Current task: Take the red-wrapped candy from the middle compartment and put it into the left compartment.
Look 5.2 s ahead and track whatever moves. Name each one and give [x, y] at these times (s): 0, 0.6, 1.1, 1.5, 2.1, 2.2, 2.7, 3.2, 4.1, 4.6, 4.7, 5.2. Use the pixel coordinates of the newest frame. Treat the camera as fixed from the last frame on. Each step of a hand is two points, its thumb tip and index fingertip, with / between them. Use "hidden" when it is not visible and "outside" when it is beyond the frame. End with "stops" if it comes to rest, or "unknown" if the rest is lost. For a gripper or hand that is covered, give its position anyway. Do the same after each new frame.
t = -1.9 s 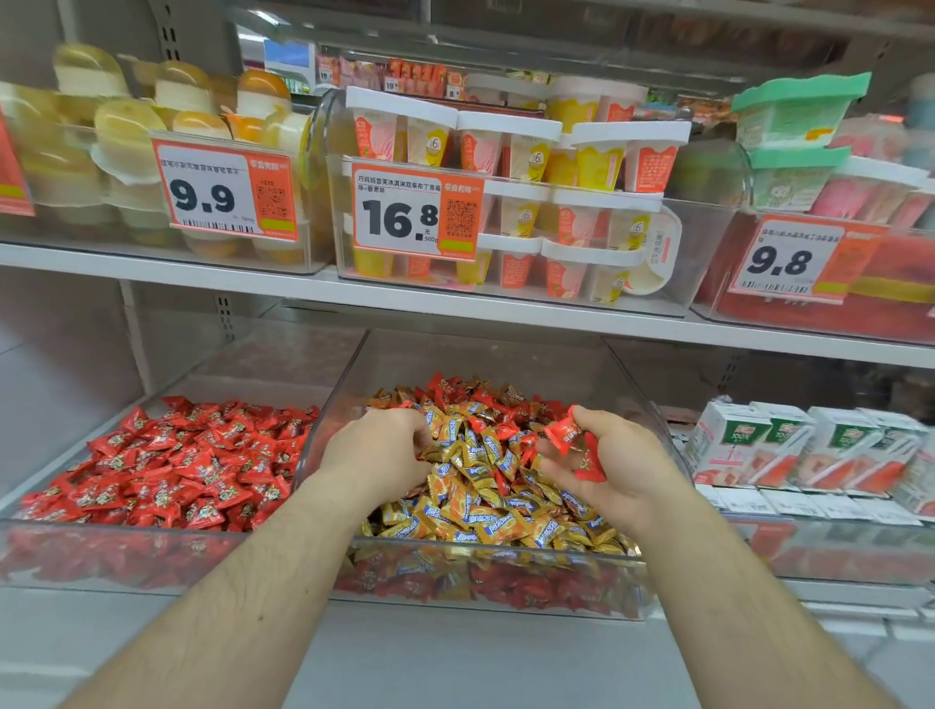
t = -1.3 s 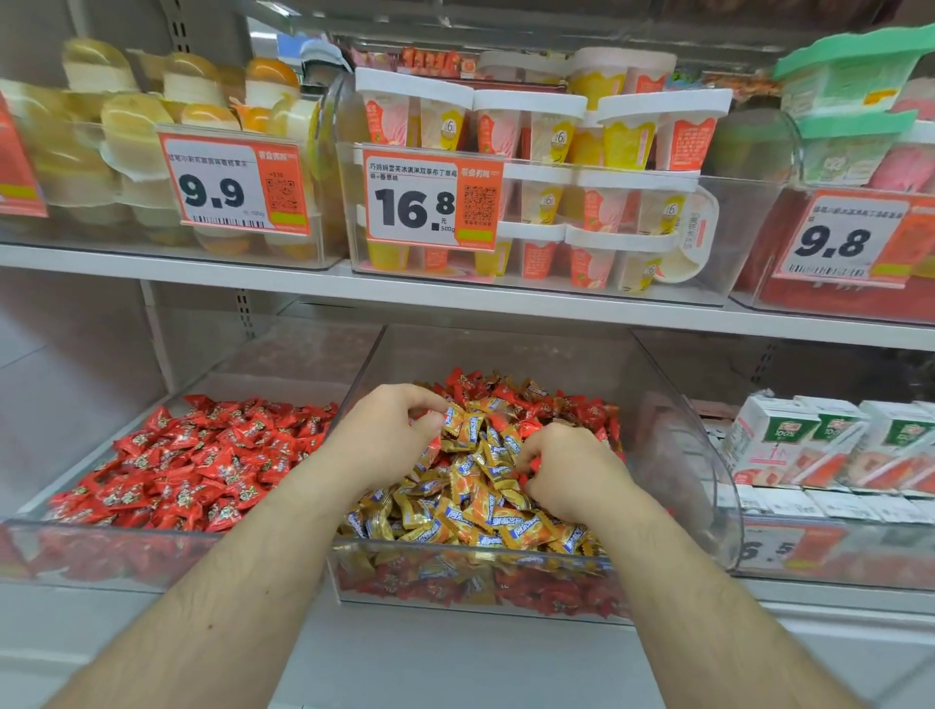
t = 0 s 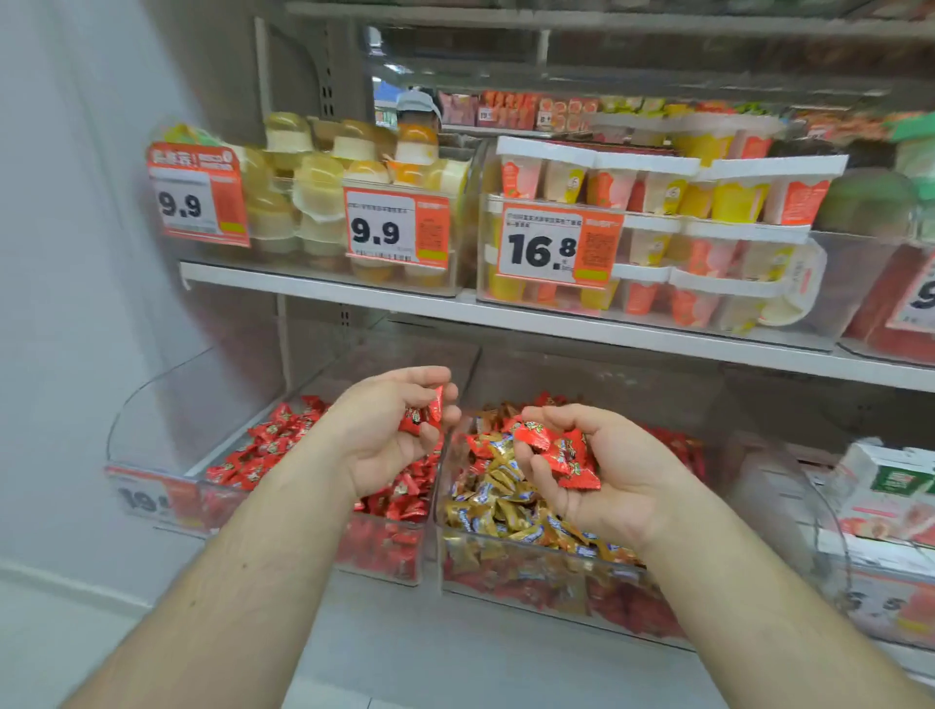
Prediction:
handful of red-wrapped candies: hidden hidden hidden hidden hidden hidden hidden hidden hidden [545, 465] [546, 463] [576, 530]
handful of red-wrapped candies: hidden hidden hidden hidden hidden hidden hidden hidden hidden [686, 512] [709, 505] [659, 497]
left hand: [429, 401]/[448, 379] [315, 438]/[336, 415] [303, 488]/[322, 488] [350, 434]/[367, 400] [577, 475]/[579, 426] [590, 479]/[578, 436] [589, 494]/[574, 456] [553, 470]/[534, 434] [556, 480]/[580, 473] [546, 469]/[575, 458] [534, 465]/[573, 474] [594, 543]/[595, 522]
right hand: [532, 421]/[519, 419] [379, 370]/[396, 401] [344, 489]/[352, 479] [366, 418]/[340, 412] [637, 437]/[627, 458] [668, 421]/[669, 439] [661, 394]/[659, 437] [598, 378]/[567, 430] [691, 457]/[684, 484] [691, 527]/[674, 485] [716, 523]/[687, 496] [662, 514]/[643, 495]

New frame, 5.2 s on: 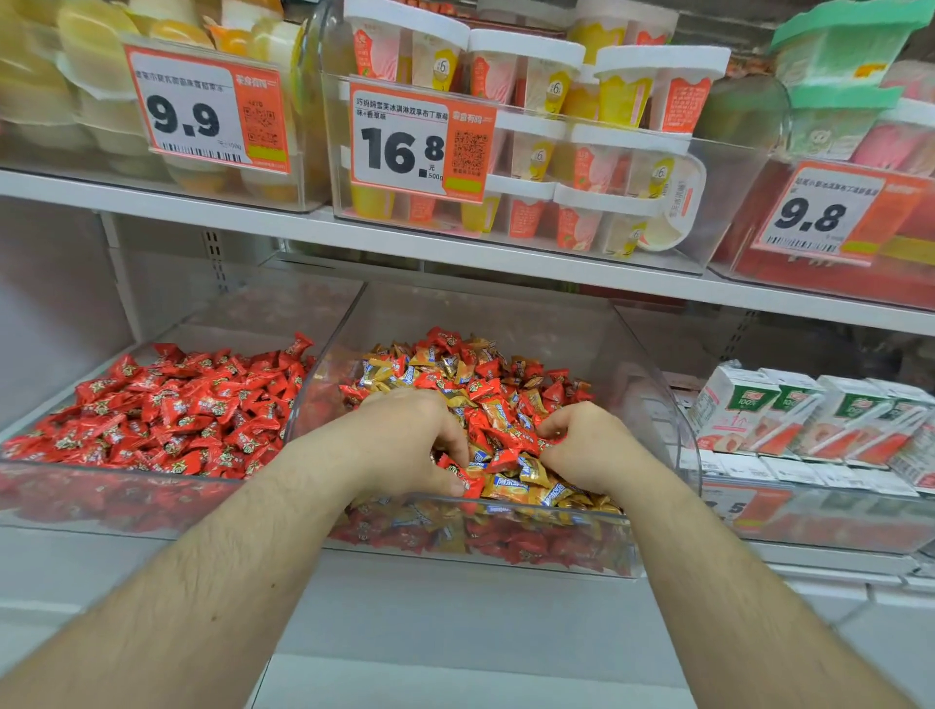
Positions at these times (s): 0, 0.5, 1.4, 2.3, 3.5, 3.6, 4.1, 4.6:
handful of red-wrapped candies: [456, 471] [437, 400] [493, 399] hidden hidden hidden hidden hidden
handful of red-wrapped candies: [545, 431] [577, 417] [559, 423] [219, 358] hidden hidden hidden hidden
left hand: [472, 483]/[476, 461] [445, 405]/[438, 399] [509, 391]/[509, 398] [139, 382]/[151, 354] [469, 406]/[482, 398] [484, 401]/[480, 396] [475, 430]/[480, 407] [498, 421]/[497, 410]
right hand: [547, 447]/[531, 430] [570, 419]/[567, 403] [542, 434]/[557, 439] [176, 334]/[180, 346] [546, 394]/[548, 411] [512, 418]/[550, 448] [523, 435]/[542, 435] [591, 418]/[574, 417]

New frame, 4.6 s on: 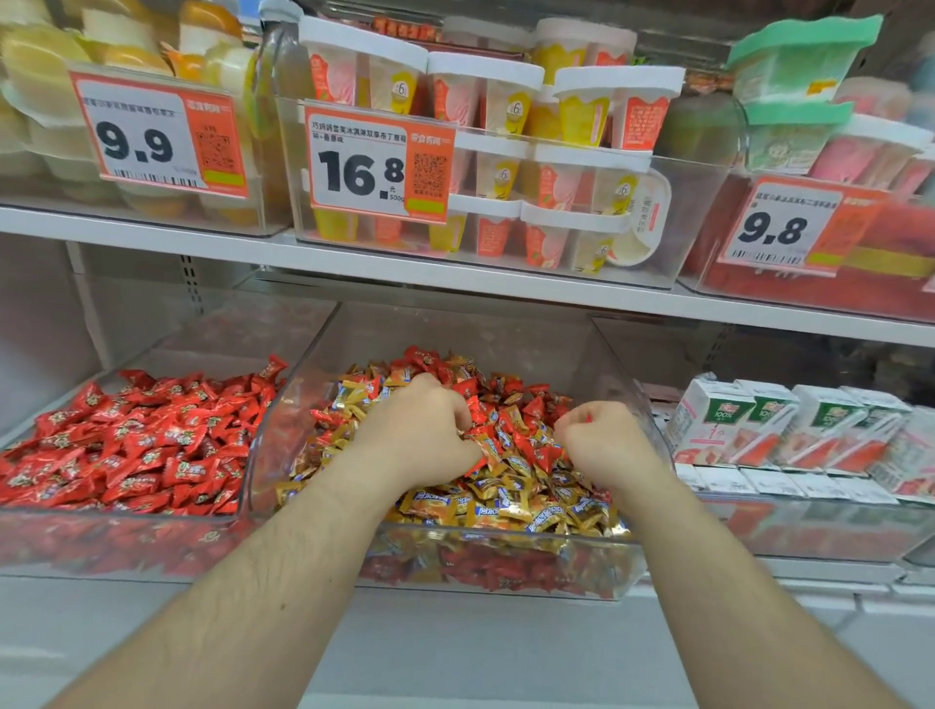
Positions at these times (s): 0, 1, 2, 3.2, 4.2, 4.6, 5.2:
handful of red-wrapped candies: [460, 432] [470, 409] [220, 366] hidden hidden hidden hidden
handful of red-wrapped candies: [511, 430] [520, 422] [414, 422] hidden hidden hidden hidden
left hand: [473, 442]/[472, 430] [470, 419]/[463, 380] [236, 322]/[247, 332] [278, 362]/[289, 331] [437, 443]/[414, 405] [424, 432]/[399, 383] [410, 431]/[436, 415]
right hand: [569, 436]/[552, 435] [544, 436]/[505, 399] [394, 404]/[356, 409] [371, 368]/[350, 376] [497, 339]/[503, 381] [443, 330]/[437, 383] [500, 412]/[470, 457]

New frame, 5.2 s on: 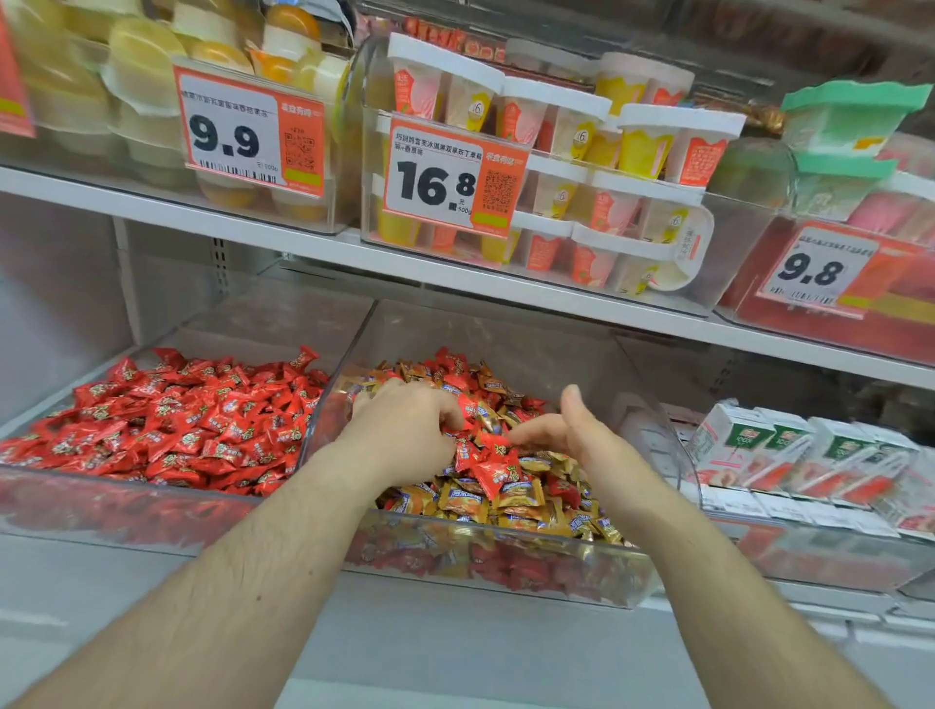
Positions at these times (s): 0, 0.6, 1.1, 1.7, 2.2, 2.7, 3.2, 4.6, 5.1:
handful of red-wrapped candies: hidden hidden hidden [462, 447] [454, 407] [458, 422] [316, 354] hidden hidden
handful of red-wrapped candies: hidden hidden hidden [538, 476] [565, 429] [519, 455] [503, 431] hidden hidden
left hand: [447, 430]/[471, 417] [483, 469]/[491, 450] [458, 408]/[458, 415] [487, 469]/[467, 444] [421, 406]/[456, 404] [462, 431]/[473, 407] [329, 307]/[345, 321] [403, 388]/[440, 388] [487, 456]/[510, 448]
right hand: [537, 420]/[503, 460] [569, 503]/[555, 453] [612, 454]/[581, 431] [528, 487]/[524, 478] [551, 426]/[535, 437] [527, 456]/[507, 430] [473, 415]/[475, 410] [537, 371]/[530, 367] [539, 475]/[515, 440]

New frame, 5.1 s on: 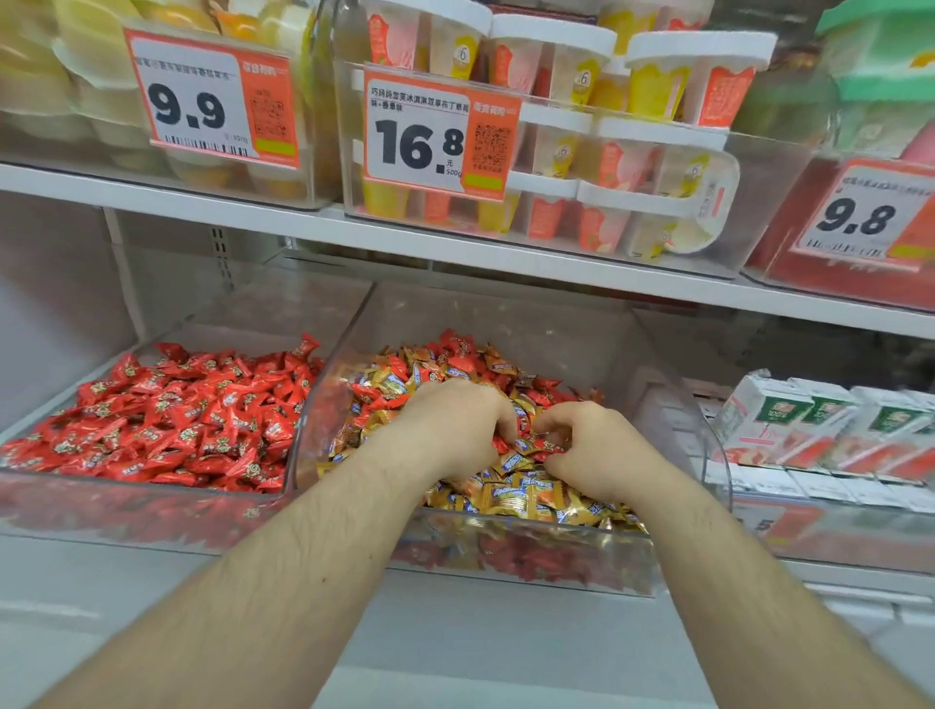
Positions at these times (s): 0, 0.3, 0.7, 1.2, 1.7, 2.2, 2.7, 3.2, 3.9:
handful of red-wrapped candies: hidden [476, 394] [477, 390] [478, 385] [479, 380] [435, 355] [376, 322] hidden hidden
handful of red-wrapped candies: hidden [578, 412] [559, 417] [537, 424] [539, 399] [542, 372] [516, 373] [246, 335] hidden
left hand: [495, 441]/[520, 432] [461, 385]/[500, 388] [475, 381]/[481, 372] [464, 416]/[460, 403] [479, 385]/[487, 400] [498, 442]/[497, 438] [367, 312]/[362, 312] [155, 352]/[156, 362] [272, 366]/[301, 302]
right hand: [552, 459]/[526, 423] [590, 412]/[561, 408] [554, 404]/[527, 391] [530, 443]/[511, 420] [487, 403]/[506, 380] [542, 368]/[539, 379] [496, 361]/[497, 365] [243, 335]/[228, 339] [316, 322]/[297, 335]

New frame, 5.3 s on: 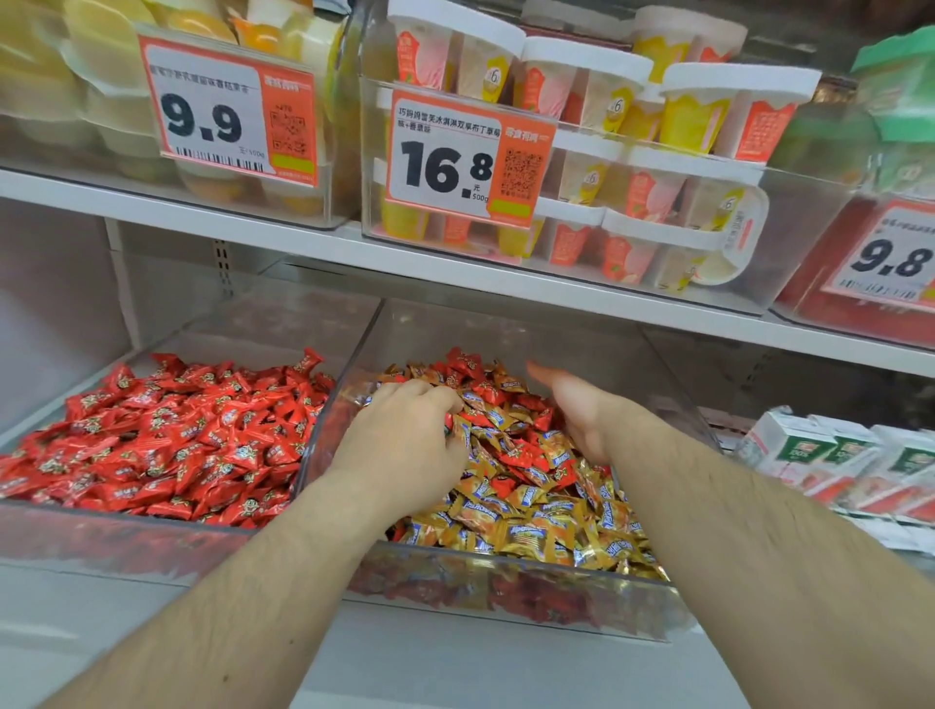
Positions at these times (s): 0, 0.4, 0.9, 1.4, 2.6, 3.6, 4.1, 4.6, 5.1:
handful of red-wrapped candies: hidden hidden hidden [491, 486] [450, 380] [496, 408] [278, 348] hidden hidden
handful of red-wrapped candies: hidden hidden hidden hidden [532, 462] [563, 451] [398, 388] [279, 371] hidden
left hand: [457, 424]/[463, 387] [442, 431]/[456, 377] [492, 447]/[517, 434] [508, 505]/[508, 499] [467, 387]/[465, 360] [512, 404]/[498, 402] [293, 312]/[313, 338] [189, 401]/[183, 357] [285, 366]/[304, 326]
right hand: [520, 358]/[534, 383] [511, 358]/[498, 437] [582, 382]/[534, 456] [542, 509]/[499, 455] [515, 467]/[526, 451] [536, 471]/[564, 457] [386, 389]/[403, 389] [216, 332]/[255, 336] [399, 327]/[390, 334]

